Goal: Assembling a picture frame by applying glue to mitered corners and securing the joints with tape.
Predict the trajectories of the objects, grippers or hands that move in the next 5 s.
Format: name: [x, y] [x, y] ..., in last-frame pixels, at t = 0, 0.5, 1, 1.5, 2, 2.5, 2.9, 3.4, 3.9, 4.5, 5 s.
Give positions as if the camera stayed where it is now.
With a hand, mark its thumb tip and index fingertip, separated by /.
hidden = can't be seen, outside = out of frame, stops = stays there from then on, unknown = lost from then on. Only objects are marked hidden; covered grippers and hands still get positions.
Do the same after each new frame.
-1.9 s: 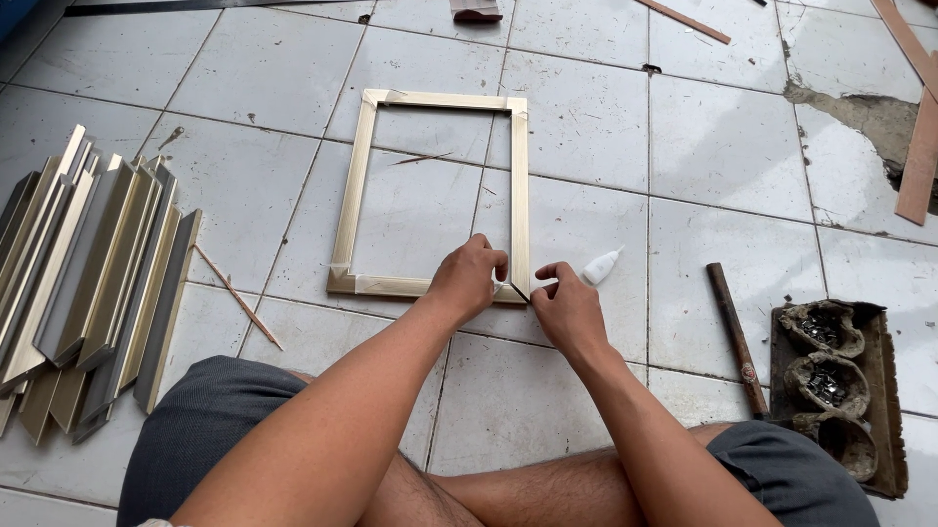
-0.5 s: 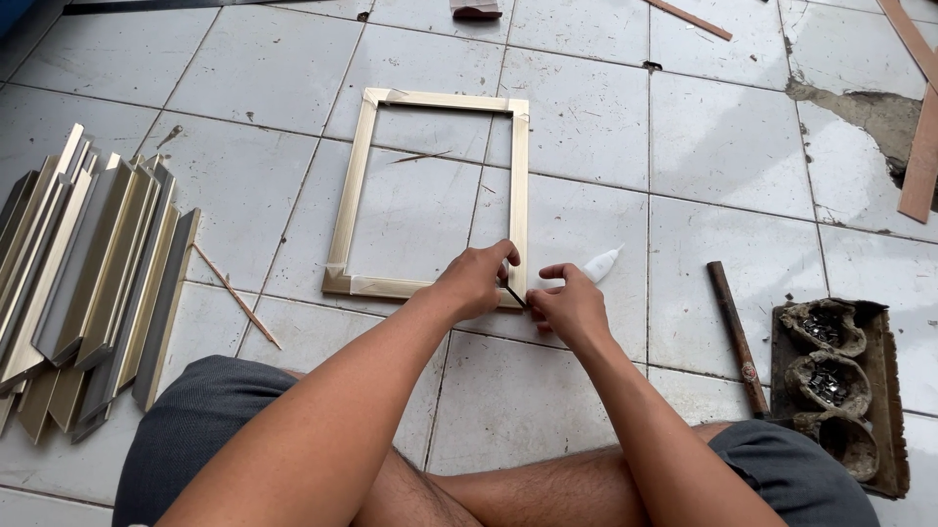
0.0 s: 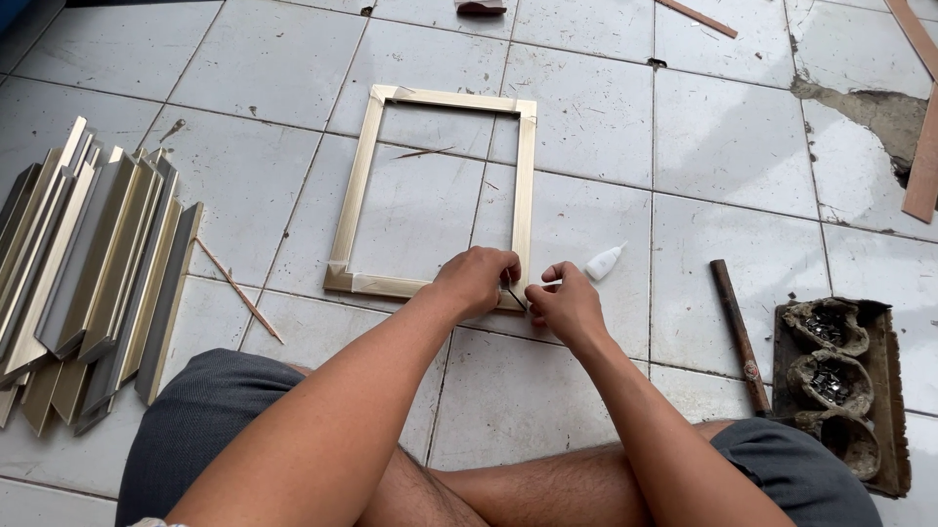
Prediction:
left hand: [486, 296]/[510, 284] [491, 299]/[510, 286] [492, 299]/[511, 286] [493, 298]/[512, 284] [491, 297]/[511, 285] [491, 296]/[511, 284] [490, 297]/[510, 284] [489, 296]/[509, 284] [490, 297]/[510, 286] [504, 297]/[514, 289] [510, 284]/[514, 288]
right hand: [530, 295]/[543, 283] [528, 309]/[537, 291] [542, 292]/[548, 280] [541, 288]/[552, 276] [556, 254]/[554, 257] [556, 253]/[553, 256] [530, 302]/[542, 279] [526, 308]/[544, 292] [530, 302]/[546, 288] [534, 289]/[540, 273] [532, 300]/[527, 276]

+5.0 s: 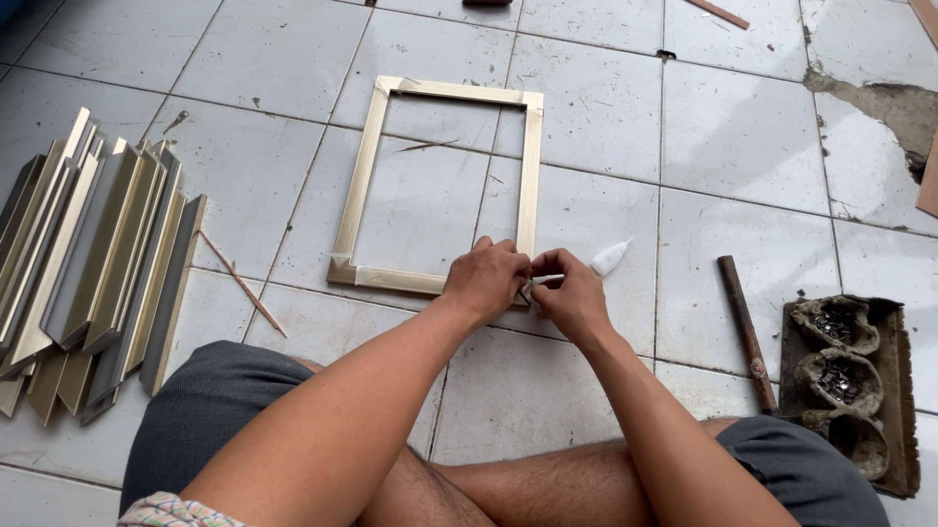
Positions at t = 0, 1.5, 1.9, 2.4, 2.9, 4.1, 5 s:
left hand: [515, 278]/[520, 283] [496, 287]/[524, 253] [484, 293]/[527, 268] [480, 305]/[522, 280] [494, 306]/[499, 281] [499, 296]/[506, 280] [503, 292]/[505, 278]
right hand: [537, 295]/[532, 270] [544, 281]/[550, 262] [547, 275]/[554, 263] [547, 277]/[560, 260] [555, 277]/[554, 292] [537, 276]/[542, 303] [538, 277]/[540, 301]

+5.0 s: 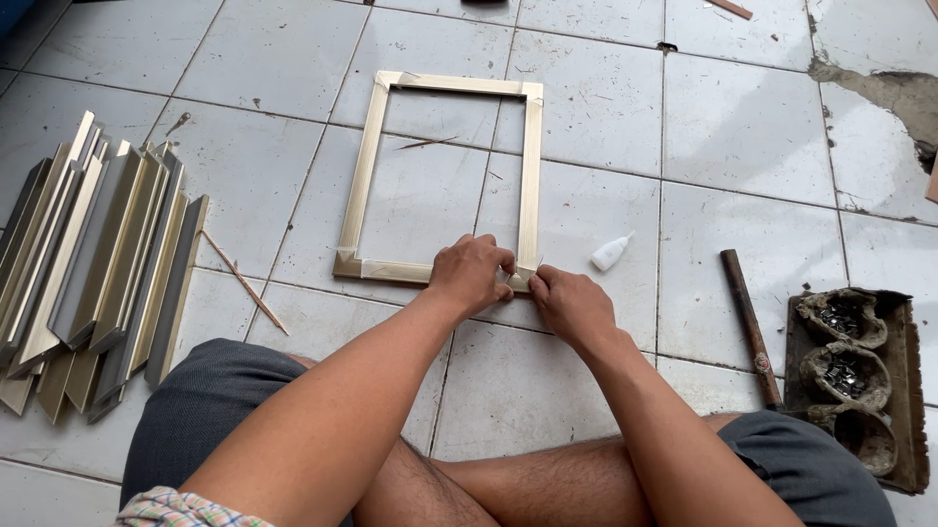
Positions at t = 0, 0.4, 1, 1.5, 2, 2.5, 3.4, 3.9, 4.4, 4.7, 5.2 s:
gold rectangular picture frame: [443, 180] [440, 177] [433, 182] [408, 193] [405, 198] [410, 186] [404, 179] stops
small white glue bottle: [610, 252] [610, 252] [610, 252] [610, 252] [612, 253] [608, 253] [532, 298] stops
left hand: [503, 290]/[505, 275] [502, 288]/[506, 275] [502, 275]/[524, 270] [503, 276]/[518, 256] [499, 279]/[515, 259] [488, 275]/[507, 258] [477, 268]/[507, 255] stops
right hand: [538, 275]/[540, 299] [537, 274]/[539, 298] [536, 292]/[537, 301] [668, 242]/[669, 246] [605, 252]/[627, 267] [592, 258]/[603, 262] [537, 319]/[546, 306] stops

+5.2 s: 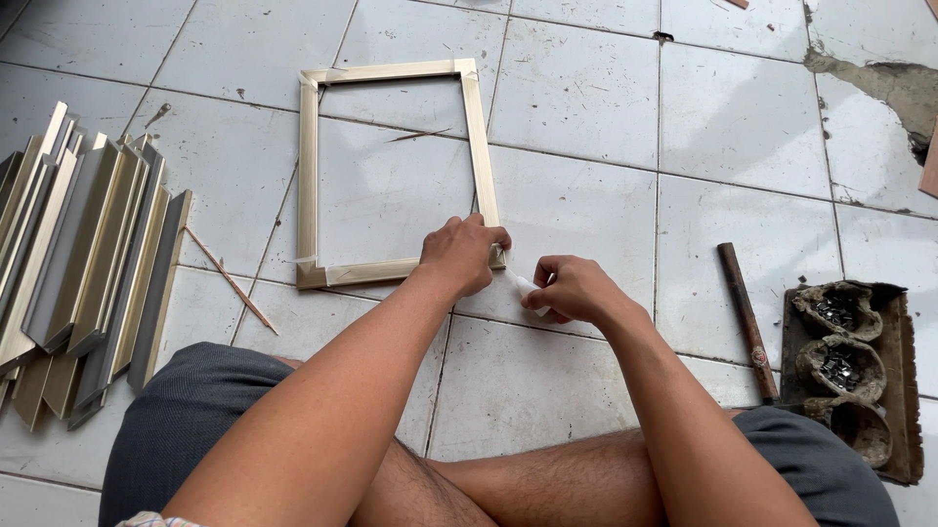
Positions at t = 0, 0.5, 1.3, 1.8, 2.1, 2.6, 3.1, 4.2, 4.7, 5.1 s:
gold rectangular picture frame: [397, 171] [402, 175] [407, 183] [408, 181] [401, 190] [399, 190] [400, 192] [417, 182] [428, 175] [426, 175]
small white glue bottle: [528, 291] [574, 234] [570, 246] stops
left hand: [472, 263]/[502, 247] [480, 267]/[507, 251] [483, 273]/[512, 264] [481, 270]/[509, 262] [486, 275]/[511, 261] [486, 276]/[511, 262] [489, 280]/[510, 262] [493, 284]/[514, 272] [501, 281]/[519, 269] [502, 284]/[518, 274]
right hand: [532, 308]/[539, 298] [565, 246]/[577, 232] [514, 285]/[520, 265] [533, 298]/[521, 266] [531, 296]/[537, 266] [522, 286]/[524, 275] [523, 305]/[513, 287] [551, 268]/[542, 294] [520, 280]/[529, 287] [533, 286]/[530, 280]

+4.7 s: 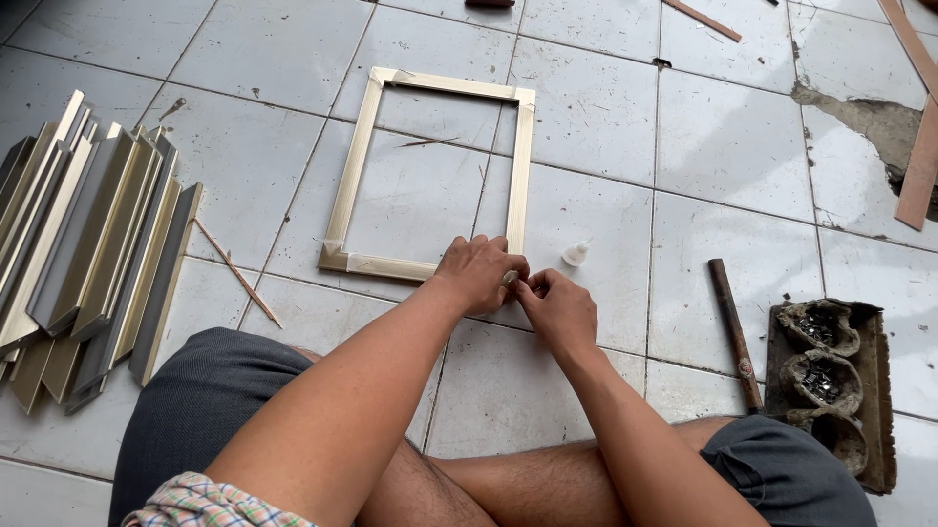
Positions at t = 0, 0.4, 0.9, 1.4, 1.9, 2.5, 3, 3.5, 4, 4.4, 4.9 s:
gold rectangular picture frame: [435, 179] [433, 179] [436, 177] [434, 181] [464, 193] [487, 170] [502, 168] [625, 72] [684, 62] [688, 115] [688, 149]
left hand: [502, 287]/[520, 275] [503, 290]/[519, 280] [521, 290]/[526, 285] [444, 272]/[462, 260] [457, 252]/[481, 246] [486, 218]/[441, 203] [486, 212]/[449, 194] [503, 192]/[466, 153] [503, 209]/[499, 100] [523, 260]/[521, 189] [508, 256]/[528, 194]
right hand: [522, 286]/[529, 294] [533, 293]/[531, 287] [542, 285]/[536, 285] [541, 283]/[529, 285] [583, 254]/[523, 276] [592, 227]/[534, 238] [546, 240]/[539, 249] [554, 233]/[545, 234] [553, 232]/[548, 227] [529, 249]/[532, 235] [514, 256]/[518, 231]

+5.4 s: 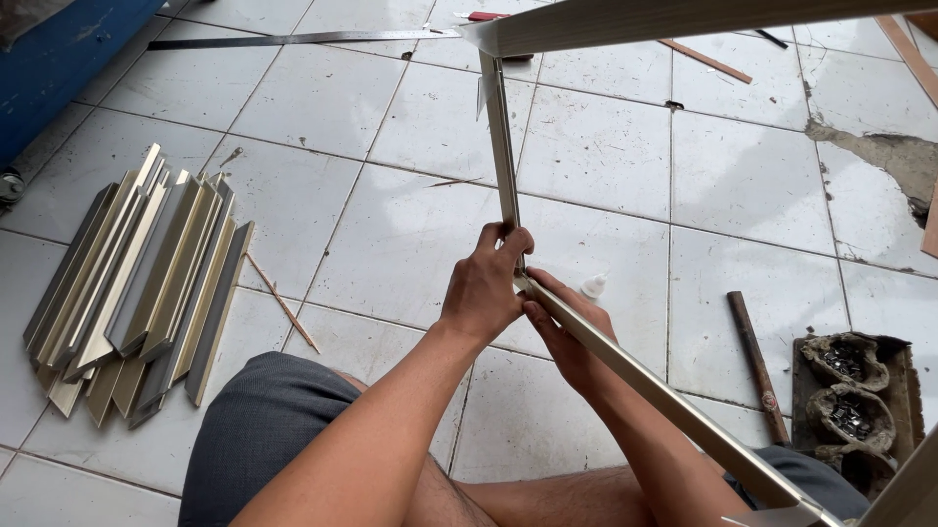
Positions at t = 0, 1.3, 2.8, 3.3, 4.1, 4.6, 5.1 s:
gold rectangular picture frame: [689, 234] [695, 305] [693, 305] [694, 304] [692, 304] [689, 275] [674, 234]
small white glue bottle: [592, 288] [596, 279] [576, 300] [578, 298] [585, 297] [587, 298] [589, 310]
left hand: [519, 288]/[528, 252] [521, 296]/[545, 273] [525, 300]/[554, 268] [526, 301]/[552, 270] [526, 300]/[551, 266] [519, 294]/[535, 261] [513, 291]/[518, 251]
right hand: [521, 304]/[525, 267] [590, 266]/[584, 270] [562, 312]/[572, 320] [562, 307]/[571, 326] [566, 307]/[578, 323] [583, 317]/[583, 297] [608, 304]/[605, 264]

